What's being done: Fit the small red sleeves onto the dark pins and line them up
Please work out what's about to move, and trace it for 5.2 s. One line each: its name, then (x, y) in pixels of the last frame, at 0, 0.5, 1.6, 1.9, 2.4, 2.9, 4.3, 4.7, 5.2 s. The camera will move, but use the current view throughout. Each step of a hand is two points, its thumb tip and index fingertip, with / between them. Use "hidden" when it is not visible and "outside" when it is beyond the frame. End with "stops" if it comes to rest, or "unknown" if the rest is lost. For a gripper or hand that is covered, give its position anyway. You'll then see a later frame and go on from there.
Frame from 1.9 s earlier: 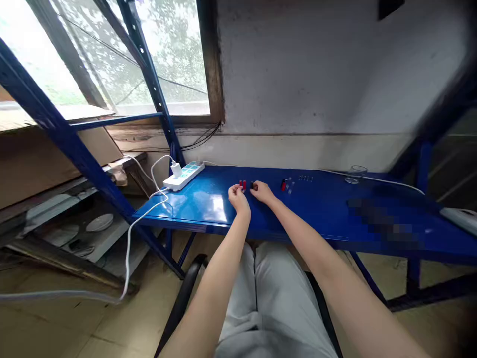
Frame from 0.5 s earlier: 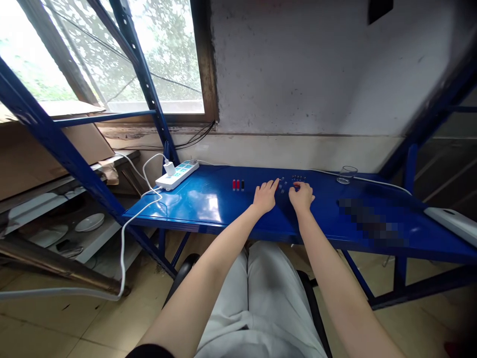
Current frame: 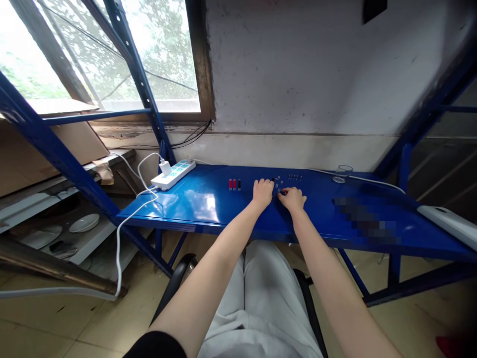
small clear cap: hidden (278, 193) (269, 190) (268, 189) hidden hidden hidden hidden hidden
left hand: (270, 188)/(274, 188) (261, 190)/(262, 189) (256, 189)/(257, 188) (256, 189)/(257, 187) (261, 193)/(264, 181) (261, 192)/(264, 184) (257, 188)/(259, 180) (259, 189)/(261, 181) (259, 190)/(262, 183)
right hand: (279, 193)/(281, 192) (277, 191)/(279, 192) (272, 193)/(272, 197) (272, 193)/(271, 197) (272, 193)/(274, 197) (271, 193)/(272, 196) (265, 193)/(266, 198) (264, 194)/(266, 200) (260, 197)/(263, 199)

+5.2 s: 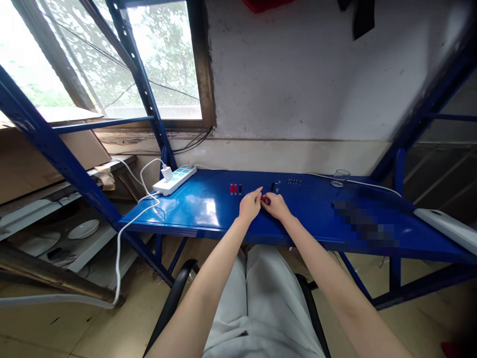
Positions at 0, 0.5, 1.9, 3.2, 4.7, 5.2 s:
small red sleeve: (265, 199) (263, 197) (245, 187) stops
small black pin: (273, 186) (273, 186) (273, 186) (267, 188) (256, 191) (261, 194)
left hand: (260, 194)/(263, 187) (258, 195)/(261, 189) (233, 188)/(237, 187) (261, 194)/(262, 184) (254, 193)/(256, 190) (259, 196)/(261, 193)
right hand: (261, 201)/(264, 203) (262, 199)/(263, 201) (244, 194)/(245, 194) (266, 192)/(269, 194) (269, 194)/(268, 194) (266, 195)/(264, 191)

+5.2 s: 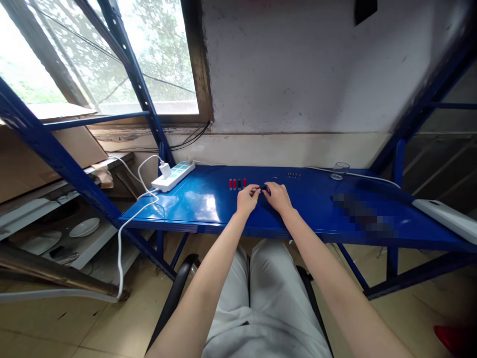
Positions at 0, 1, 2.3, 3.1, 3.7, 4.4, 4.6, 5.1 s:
small black pin: (261, 188) (251, 183) (251, 183) (251, 183) (251, 184) (252, 186) (257, 187) (261, 188)
left hand: (259, 191)/(260, 187) (234, 183)/(240, 184) (250, 185)/(253, 192) (245, 184)/(249, 190) (235, 183)/(241, 188) (257, 185)/(249, 177) (257, 186)/(257, 186) (260, 187)/(258, 185)
right hand: (265, 189)/(264, 185) (249, 189)/(252, 189) (268, 189)/(266, 192) (266, 190)/(264, 192) (248, 190)/(253, 189) (258, 187)/(258, 189) (263, 188)/(261, 188) (268, 182)/(267, 192)

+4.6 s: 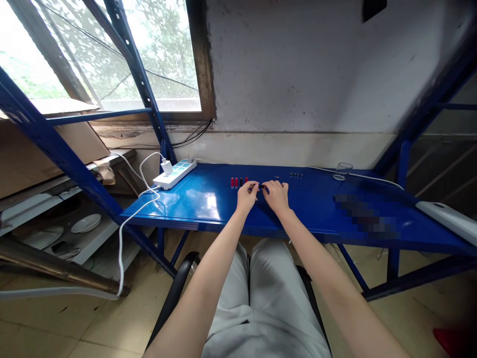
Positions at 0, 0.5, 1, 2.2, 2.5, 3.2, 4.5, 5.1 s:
small black pin: (259, 186) (263, 187) (263, 187) (260, 187) (258, 186) (262, 187) (271, 176) (269, 177)
small clear cap: hidden hidden hidden (266, 187) (268, 185) (258, 181) hidden hidden
left hand: (259, 185)/(259, 185) (262, 186)/(260, 184) (260, 184)/(261, 187) (256, 180)/(256, 194) (253, 180)/(256, 192) (261, 183)/(260, 187) (248, 181)/(250, 184) (244, 181)/(246, 184)
right hand: (265, 187)/(263, 187) (271, 181)/(269, 191) (270, 182)/(270, 193) (269, 182)/(271, 195) (277, 180)/(276, 193) (263, 187)/(261, 191) (270, 179)/(271, 181) (271, 181)/(272, 181)

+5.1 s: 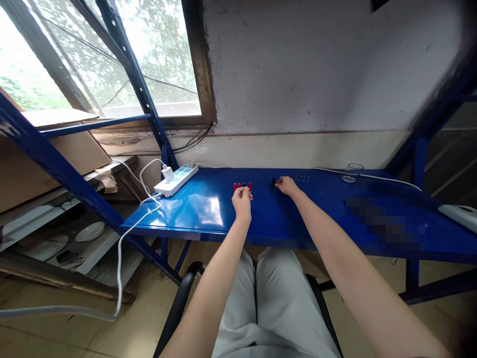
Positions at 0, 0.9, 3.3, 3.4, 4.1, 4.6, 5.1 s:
small red sleeve: (250, 185) (250, 188) (268, 195) stops
small clear cap: hidden hidden hidden hidden (279, 197) (287, 194) (285, 185)
left hand: (248, 187)/(250, 190) (239, 188)/(241, 191) (262, 191)/(261, 202) (261, 189)/(260, 201) (263, 190)/(264, 202) (265, 196)/(266, 196) (268, 199)/(266, 197)
right hand: (276, 185)/(276, 185) (248, 196)/(253, 193) (275, 189)/(278, 202) (275, 189)/(281, 200) (281, 198)/(280, 198) (293, 200)/(292, 198) (286, 190)/(286, 190)

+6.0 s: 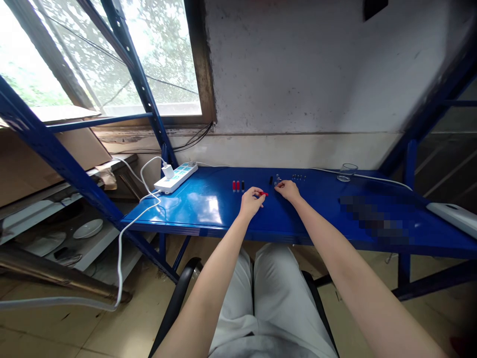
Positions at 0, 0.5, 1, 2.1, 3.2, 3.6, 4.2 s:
small clear cap: (243, 191) (243, 191) (243, 191) (243, 192) (252, 188) (256, 189) (256, 193)
left hand: (266, 195)/(263, 193) (271, 193)/(270, 191) (271, 193)/(268, 193) (227, 185)/(228, 189) (246, 187)/(246, 187) stops
right hand: (276, 188)/(277, 188) (285, 187)/(284, 186) (288, 188)/(284, 186) (242, 193)/(245, 190) (255, 192)/(252, 189) (260, 191)/(257, 189) (261, 197)/(260, 197)

